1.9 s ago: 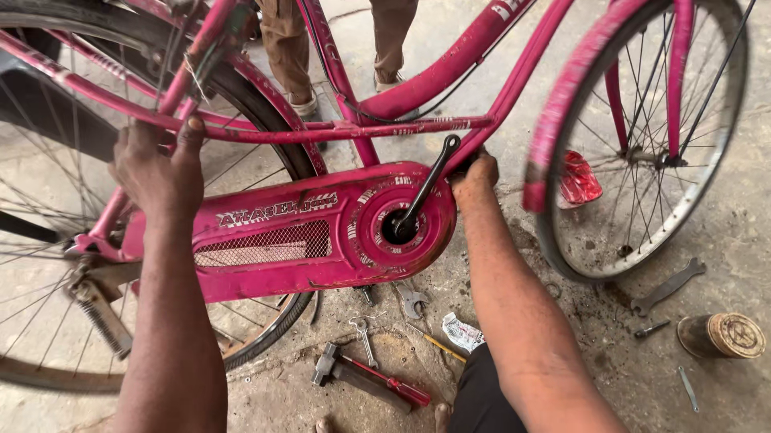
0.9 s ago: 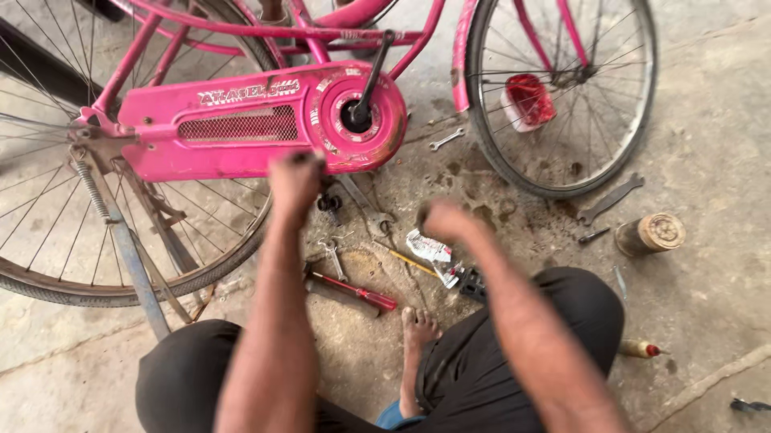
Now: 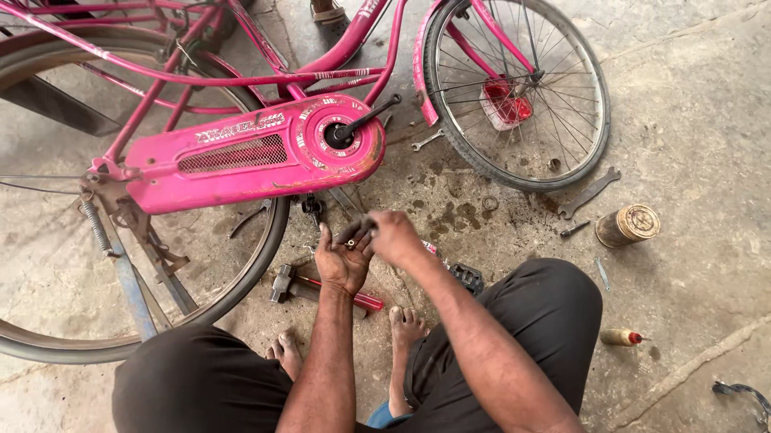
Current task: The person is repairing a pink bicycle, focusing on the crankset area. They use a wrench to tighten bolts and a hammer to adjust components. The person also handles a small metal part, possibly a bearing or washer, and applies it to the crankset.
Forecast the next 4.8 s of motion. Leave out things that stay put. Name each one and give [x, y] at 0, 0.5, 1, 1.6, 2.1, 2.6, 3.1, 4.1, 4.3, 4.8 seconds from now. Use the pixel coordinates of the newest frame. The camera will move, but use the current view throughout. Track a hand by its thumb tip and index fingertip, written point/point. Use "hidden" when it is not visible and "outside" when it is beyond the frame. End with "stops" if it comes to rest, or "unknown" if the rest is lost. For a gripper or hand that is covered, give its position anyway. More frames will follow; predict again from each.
left hand: [318, 214]/[363, 208] [307, 209]/[367, 200] [309, 210]/[368, 202] [315, 214]/[367, 206] [321, 214]/[367, 208] [323, 213]/[368, 209] [333, 208]/[375, 209] [362, 213]/[381, 217] [335, 190]/[352, 198] [340, 172]/[338, 172]
right hand: [371, 237]/[364, 231] [369, 241]/[364, 231] [366, 244]/[364, 232] [375, 241]/[372, 234] [379, 246]/[373, 237] [378, 245]/[376, 237] [370, 236]/[366, 228] [372, 241]/[377, 236] [376, 223]/[378, 218] [393, 229]/[392, 226]

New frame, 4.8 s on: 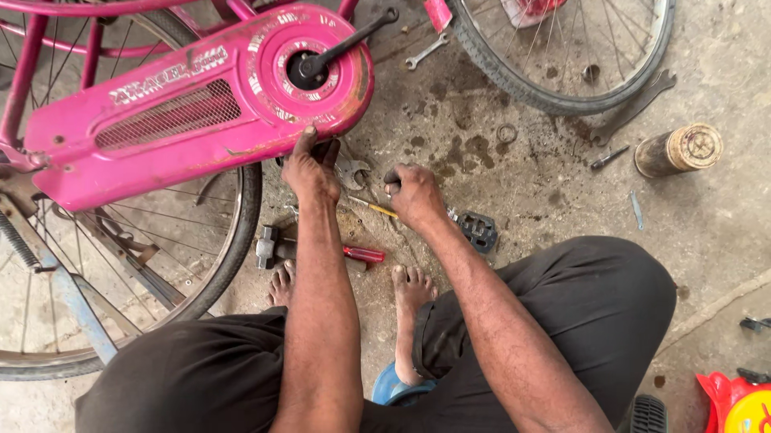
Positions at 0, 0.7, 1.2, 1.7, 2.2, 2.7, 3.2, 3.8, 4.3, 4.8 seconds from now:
hammer with wooden handle: [289, 250] [289, 250] [289, 250] [282, 252] [349, 243] [393, 169] [385, 171] [389, 172] [392, 178] [377, 177]
left hand: [308, 120]/[307, 118] [325, 116]/[335, 110] [319, 118]/[328, 115] [306, 120]/[316, 120] [299, 119]/[305, 118] [303, 113]/[306, 118] [306, 113]/[303, 120] [307, 112]/[315, 121] stops
right hand: [388, 185]/[387, 181] [421, 206]/[421, 199] [331, 255]/[330, 243] [335, 260]/[332, 243] [346, 262]/[357, 256] [377, 207]/[380, 203] [388, 217]/[385, 212] [385, 213]/[384, 210] [383, 213]/[382, 210] [372, 212]/[375, 211]

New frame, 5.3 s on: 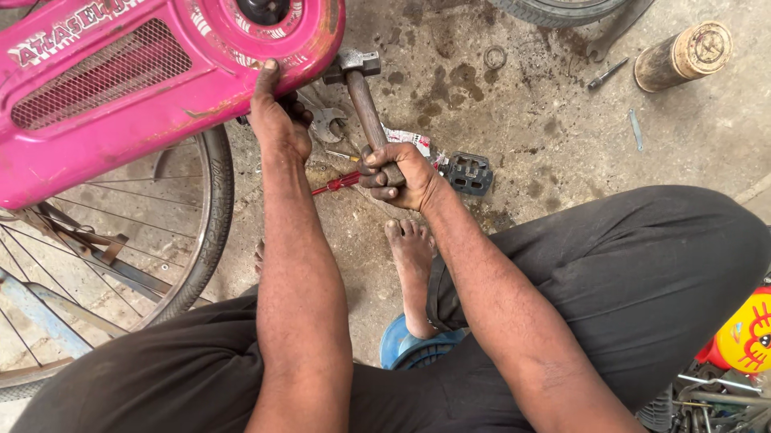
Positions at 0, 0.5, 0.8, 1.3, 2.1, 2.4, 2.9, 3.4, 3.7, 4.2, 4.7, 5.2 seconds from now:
hammer with wooden handle: [366, 113] [385, 130] [401, 141] [408, 143] [407, 138] [404, 141] [396, 122] [385, 130] [376, 118] [378, 114] [395, 120] [397, 131]
left hand: [269, 48]/[280, 63] [277, 52]/[290, 65] [286, 67]/[298, 72] [293, 75]/[296, 74] [297, 68]/[294, 71] [288, 73]/[292, 76] [278, 83]/[286, 81] [284, 92]/[292, 86] [282, 89]/[289, 84] [288, 90]/[298, 94] [278, 84]/[285, 84] [277, 82]/[282, 89]
right hand: [367, 157]/[367, 155] [370, 160]/[375, 156] [381, 169]/[384, 169] [419, 146]/[431, 145] [395, 150]/[397, 141] [399, 171]/[419, 159] [407, 135]/[424, 128] [389, 111]/[415, 100] [393, 102]/[414, 94] [395, 99]/[415, 94] [411, 100]/[425, 92] [399, 123]/[427, 108]

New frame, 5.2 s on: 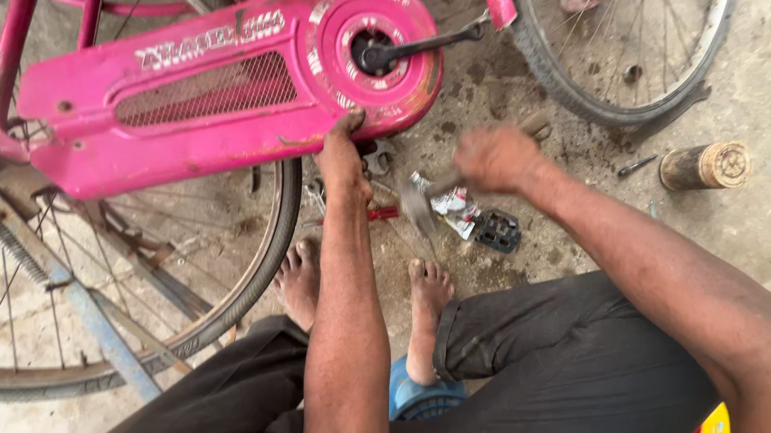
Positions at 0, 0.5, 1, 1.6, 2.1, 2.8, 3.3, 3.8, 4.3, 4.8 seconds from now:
hammer with wooden handle: [448, 182] [443, 172] [484, 193] stops
left hand: [357, 118]/[356, 123] [361, 116]/[363, 122] [372, 112]/[376, 119] [382, 115]/[373, 121] [380, 122]/[371, 123] [382, 124]/[359, 113] [381, 122]/[364, 111] [381, 123]/[362, 112] [381, 124]/[363, 113] [381, 124]/[370, 118]
right hand: [456, 177]/[484, 169] [469, 168]/[473, 164] [479, 147]/[479, 142] [411, 145]/[410, 139] [395, 134]/[396, 123] [399, 135]/[395, 130] [396, 138]/[392, 136] stops

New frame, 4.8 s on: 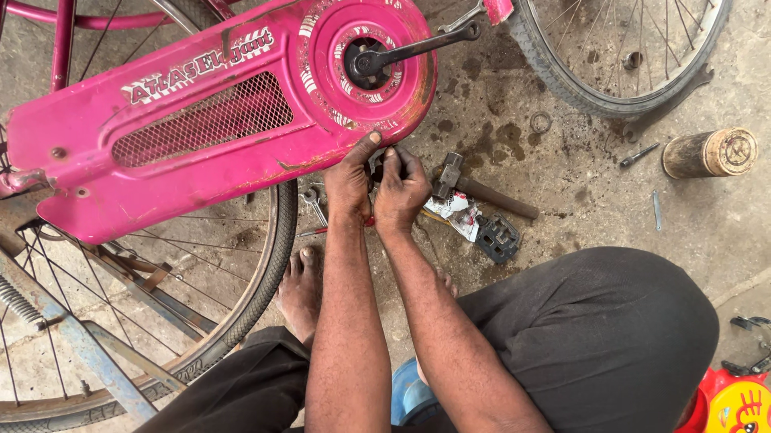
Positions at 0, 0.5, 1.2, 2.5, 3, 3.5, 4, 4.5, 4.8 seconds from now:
small metal bolt: hidden hidden hidden hidden hidden hidden [415, 207] [403, 201] [400, 199]
left hand: [375, 130]/[364, 123] [376, 130]/[362, 120] [375, 132]/[366, 127] [376, 133]/[367, 126] [376, 130]/[365, 124] [361, 112]/[357, 119] [353, 118]/[361, 124] [360, 126]/[357, 126] [359, 123]/[356, 122]
right hand: [392, 147]/[390, 145] [397, 141]/[392, 143] [393, 145]/[388, 146] [393, 152]/[388, 150] [392, 148]/[391, 145] [454, 186]/[452, 189] [429, 198]/[427, 199] [408, 207]/[405, 206] [404, 207]/[403, 205]

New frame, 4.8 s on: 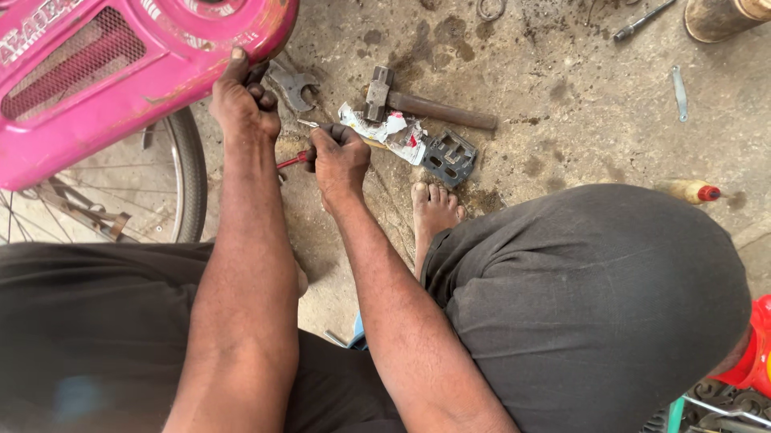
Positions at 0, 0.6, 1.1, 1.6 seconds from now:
small metal bolt: [308, 123] [272, 70] hidden hidden
left hand: [235, 45]/[240, 46] [245, 48]/[257, 55] [258, 60]/[249, 56] [259, 65]/[244, 57]
right hand: [312, 130]/[317, 129] [276, 69]/[277, 71] [278, 64]/[285, 60] [282, 71]/[285, 63]

